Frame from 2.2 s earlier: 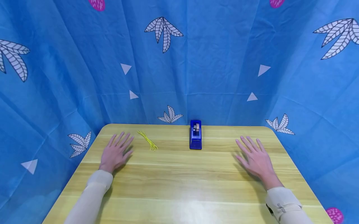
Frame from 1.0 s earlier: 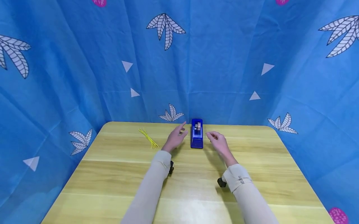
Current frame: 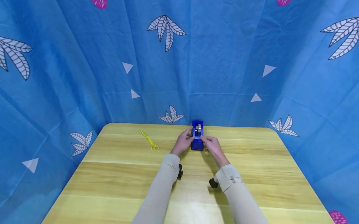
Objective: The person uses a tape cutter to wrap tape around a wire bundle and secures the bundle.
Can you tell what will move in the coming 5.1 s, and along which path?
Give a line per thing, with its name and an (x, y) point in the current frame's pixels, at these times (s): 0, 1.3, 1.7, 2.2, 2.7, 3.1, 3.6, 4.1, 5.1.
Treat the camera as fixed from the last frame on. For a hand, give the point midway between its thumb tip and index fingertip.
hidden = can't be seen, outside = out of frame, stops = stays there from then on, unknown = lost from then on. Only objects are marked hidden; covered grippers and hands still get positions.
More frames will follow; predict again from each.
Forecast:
clear tape strip: hidden hidden hidden hidden (199, 132) (200, 134) (199, 136) (198, 139) (199, 144)
right hand: (202, 137) (201, 138) (201, 137) (200, 136) (200, 134) (201, 136) (201, 138) (200, 142) (201, 153)

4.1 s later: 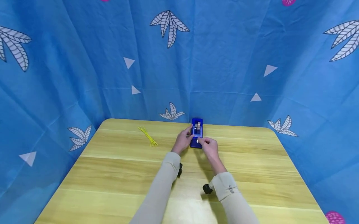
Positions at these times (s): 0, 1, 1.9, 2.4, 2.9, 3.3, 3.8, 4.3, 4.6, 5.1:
clear tape strip: (198, 137) (199, 142) (199, 144) (200, 143) (201, 144) (201, 147) (201, 149) (201, 152) (202, 154) (201, 157)
right hand: (199, 140) (200, 151) (200, 154) (201, 153) (202, 156) (203, 160) (202, 164) (202, 167) (205, 170) (202, 173)

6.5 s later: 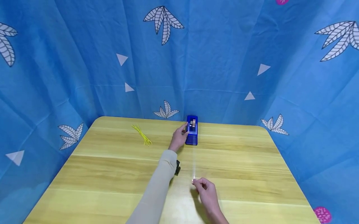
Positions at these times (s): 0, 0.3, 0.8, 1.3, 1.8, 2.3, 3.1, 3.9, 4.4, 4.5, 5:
left hand: (189, 126) (189, 126) (189, 126) (189, 126) (189, 126) (189, 127) (172, 123) (150, 123) (143, 130) (144, 131) (145, 133)

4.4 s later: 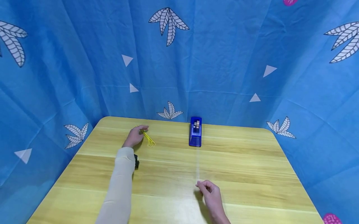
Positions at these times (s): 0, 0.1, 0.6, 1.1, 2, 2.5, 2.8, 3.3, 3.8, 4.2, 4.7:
left hand: (147, 130) (147, 131) (148, 133) (150, 135) (148, 138) stops

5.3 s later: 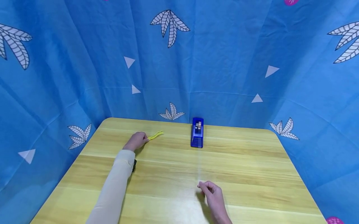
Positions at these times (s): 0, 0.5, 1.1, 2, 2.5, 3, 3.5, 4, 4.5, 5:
yellow wire bundle: (151, 138) (150, 136) (153, 138) (163, 143) (173, 150) (183, 157) (194, 166) (202, 173) (202, 177) (202, 179)
left hand: (150, 140) (150, 139) (151, 140) (161, 144) (171, 151) (180, 157) (190, 166) (197, 173) (197, 177) (197, 179)

